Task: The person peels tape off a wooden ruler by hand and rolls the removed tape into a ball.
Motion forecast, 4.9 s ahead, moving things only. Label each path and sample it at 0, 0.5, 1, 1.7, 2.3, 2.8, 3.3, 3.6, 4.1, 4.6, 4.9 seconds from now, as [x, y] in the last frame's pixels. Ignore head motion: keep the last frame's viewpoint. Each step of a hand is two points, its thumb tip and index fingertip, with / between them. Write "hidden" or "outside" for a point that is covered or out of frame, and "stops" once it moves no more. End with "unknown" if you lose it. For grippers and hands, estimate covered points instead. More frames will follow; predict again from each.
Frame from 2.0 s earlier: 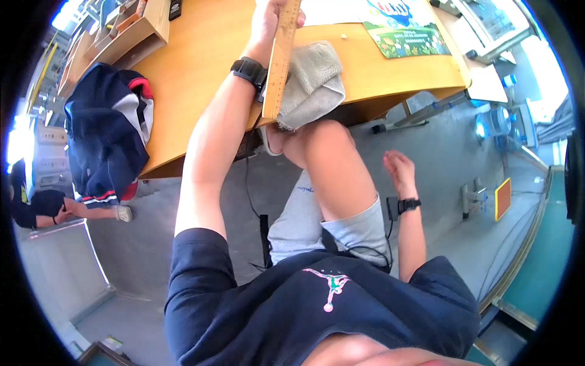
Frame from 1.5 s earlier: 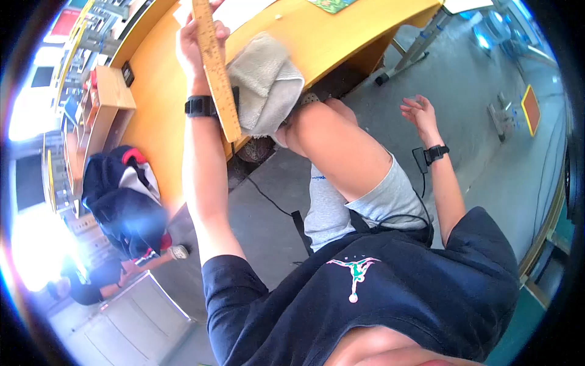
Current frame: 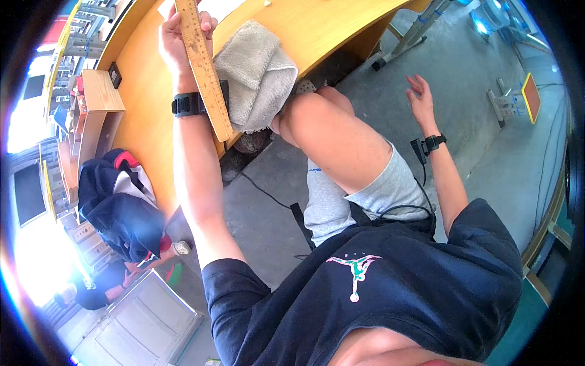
wooden ruler: [194, 38] [195, 40] [197, 41] [203, 6] [233, 8] outside [245, 7] [245, 9] [250, 10] [251, 9] [247, 7]
left hand: [174, 13]/outside [176, 17]/outside [178, 15]/outside [189, 8]/outside [219, 5]/outside [233, 14]/outside [236, 20]/outside [238, 19]/outside [248, 23]/outside [249, 28]/outside [244, 23]/outside
right hand: [406, 91]/[414, 76] [407, 90]/[411, 76] [404, 79]/[400, 79] [213, 11]/[229, 14] [237, 9]/[240, 20] outside/[246, 15] [264, 0]/[259, 0] [259, 7]/[257, 4] [257, 9]/[263, 6] [258, 10]/[262, 7] [261, 5]/[263, 5]

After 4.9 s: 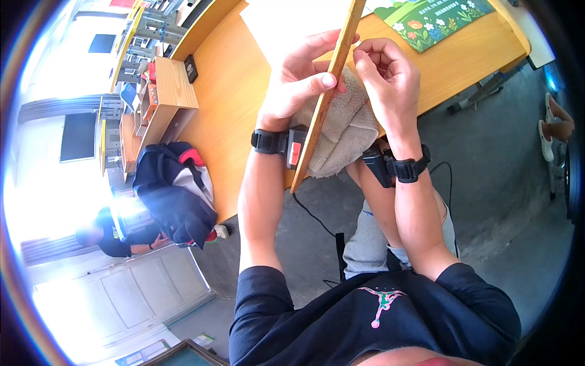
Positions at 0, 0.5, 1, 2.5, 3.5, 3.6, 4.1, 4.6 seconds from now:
right hand: [354, 56]/[356, 55] [352, 56]/[352, 58] [351, 58]/[352, 59] [352, 56]/[357, 60] [351, 60]/[355, 61] [351, 62]/[355, 62] [349, 64]/[354, 63] [348, 67]/[353, 66]

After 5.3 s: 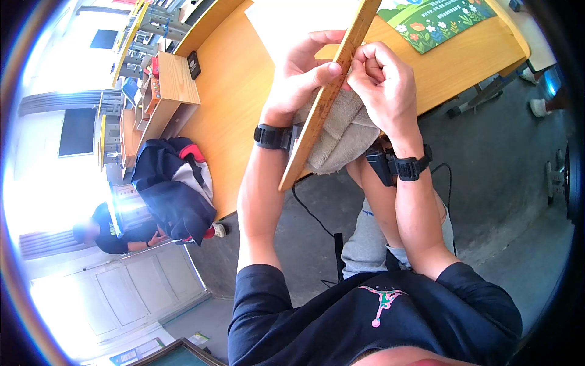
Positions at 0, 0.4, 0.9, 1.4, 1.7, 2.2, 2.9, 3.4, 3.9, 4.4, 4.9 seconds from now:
wooden ruler: [345, 56] [340, 56] [344, 52] [340, 53] [340, 53] [337, 54] [332, 47] [326, 41] [336, 57] [335, 62] [335, 54]
strip of clear tape: hidden hidden hidden hidden hidden [343, 55] [338, 55] [332, 42] [343, 55] [352, 57] [349, 55]
left hand: [340, 68]/[342, 34] [337, 60]/[340, 36] [338, 60]/[341, 32] [335, 56]/[338, 26] [336, 57]/[337, 27] [334, 55]/[335, 30] [330, 52]/[329, 29] [324, 49]/[323, 22] [328, 51]/[334, 34] [329, 58]/[341, 38] [353, 71]/[350, 33]
right hand: [351, 66]/[356, 65] [356, 53]/[364, 55] [355, 54]/[358, 53] [352, 57]/[355, 57] [351, 58]/[353, 58] [349, 61]/[353, 61] [349, 65]/[351, 64] [348, 64]/[349, 63] [338, 61]/[352, 64] [359, 57]/[353, 69] [360, 57]/[354, 65]

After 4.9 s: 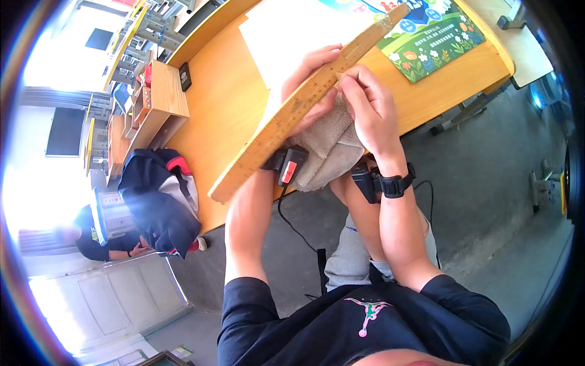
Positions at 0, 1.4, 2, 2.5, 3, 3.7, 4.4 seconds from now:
wooden ruler: [325, 77] [316, 84] [316, 84] [313, 83] [310, 81] [312, 90] [307, 85]
strip of clear tape: [339, 78] [335, 83] [337, 85] [333, 85] [333, 83] [325, 96] [324, 92]
left hand: [342, 94]/[342, 57] [331, 86]/[338, 59] [333, 87]/[338, 60] [337, 90]/[335, 60] [340, 89]/[331, 55] [343, 101]/[332, 81] [333, 93]/[332, 75]
right hand: [349, 80]/[343, 87] [344, 89]/[341, 99] [344, 92]/[340, 103] [338, 93]/[334, 102] [339, 94]/[334, 100] [334, 100]/[331, 114] [335, 98]/[332, 110]

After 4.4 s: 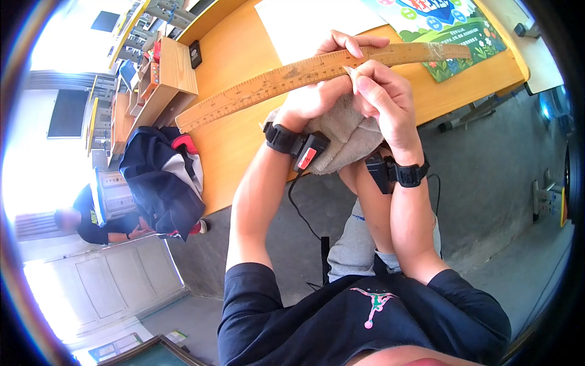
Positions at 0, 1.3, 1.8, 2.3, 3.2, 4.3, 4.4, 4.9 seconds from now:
wooden ruler: [331, 64] [331, 66] [330, 68] [319, 56] [334, 69] [330, 67] [328, 66] [323, 64]
strip of clear tape: [349, 71] [346, 75] [345, 76] [350, 74] [362, 72] [351, 86] [349, 85] [343, 91]
left hand: [357, 74]/[358, 56] [353, 74]/[354, 56] [353, 75]/[354, 58] [347, 59]/[327, 41] [364, 72]/[340, 52] [353, 58]/[328, 49] [350, 57]/[327, 49] [341, 50]/[322, 46]
right hand: [361, 79]/[356, 91] [358, 88]/[354, 97] [357, 90]/[353, 99] [341, 106]/[348, 113] [353, 75]/[369, 86] [352, 84]/[366, 96] [352, 85]/[366, 97] [348, 86]/[363, 99]

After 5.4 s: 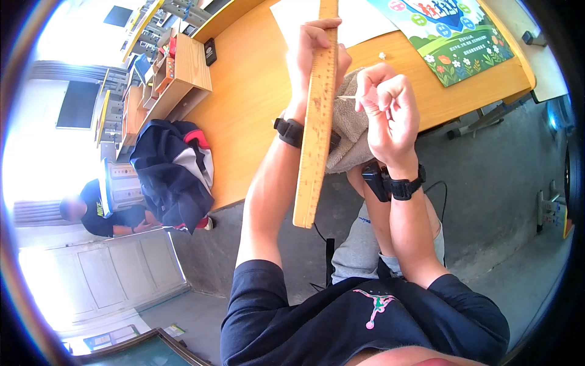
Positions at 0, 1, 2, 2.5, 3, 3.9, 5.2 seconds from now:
wooden ruler: [324, 62] [330, 73] [345, 72] [345, 73] [330, 67] [336, 68] [337, 71]
strip of clear tape: [351, 98] [381, 64] [382, 65] [379, 69] [370, 70] [521, 133] [529, 172]
left hand: [342, 45]/[327, 42] [369, 71]/[369, 62] [371, 75]/[376, 68] [369, 72]/[374, 68] [376, 72]/[354, 57] [358, 48]/[350, 38] [358, 46]/[351, 42]
right hand: [359, 95]/[380, 105] [417, 64]/[399, 62] [395, 64]/[385, 76] [386, 64]/[382, 79] [377, 65]/[371, 81] [524, 136]/[521, 138] [528, 182]/[530, 181]

